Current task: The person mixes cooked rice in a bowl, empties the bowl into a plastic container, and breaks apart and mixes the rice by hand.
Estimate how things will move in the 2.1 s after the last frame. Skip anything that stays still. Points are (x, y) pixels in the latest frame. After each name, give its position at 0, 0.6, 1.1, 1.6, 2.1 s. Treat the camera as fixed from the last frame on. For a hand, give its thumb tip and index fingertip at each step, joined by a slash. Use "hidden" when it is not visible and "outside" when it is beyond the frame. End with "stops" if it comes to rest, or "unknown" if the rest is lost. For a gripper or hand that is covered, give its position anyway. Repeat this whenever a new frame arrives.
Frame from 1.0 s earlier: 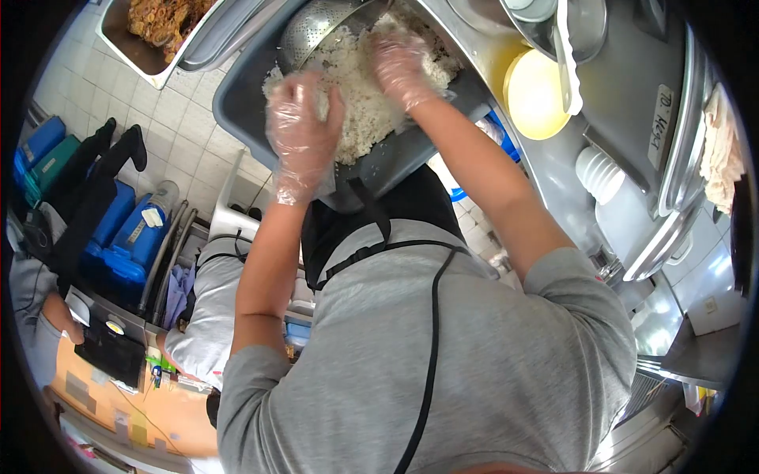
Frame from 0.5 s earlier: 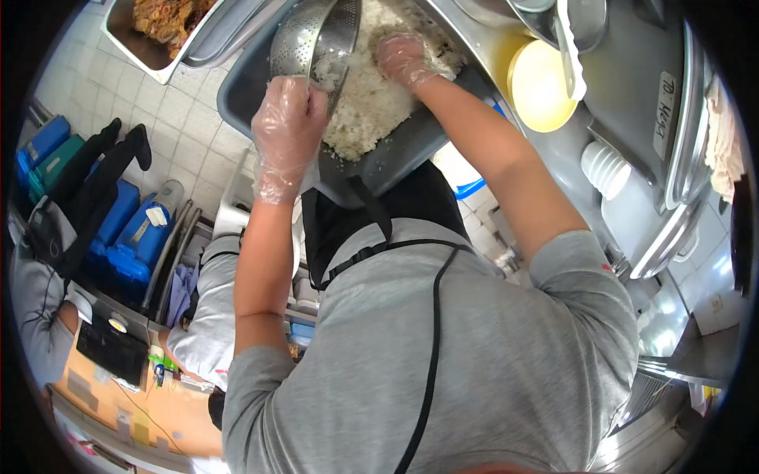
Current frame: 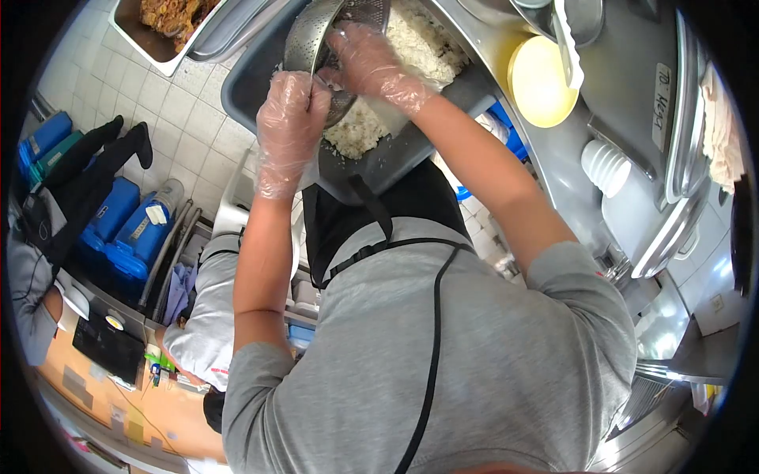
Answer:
perforated steel bowl: (330, 50) (311, 74) (284, 94) (276, 90) (276, 90)
pile of cooked white rice: (391, 81) (382, 79) (379, 71) (384, 58) (374, 45)
left hand: (320, 81)/(311, 89) (296, 97)/(289, 101) (275, 113)/(269, 123) (324, 118)/(303, 110) (366, 76)/(393, 78)
right hand: (339, 64)/(348, 49) (386, 57)/(374, 39) (387, 64)/(404, 49) (405, 61)/(412, 43) (383, 107)/(379, 75)

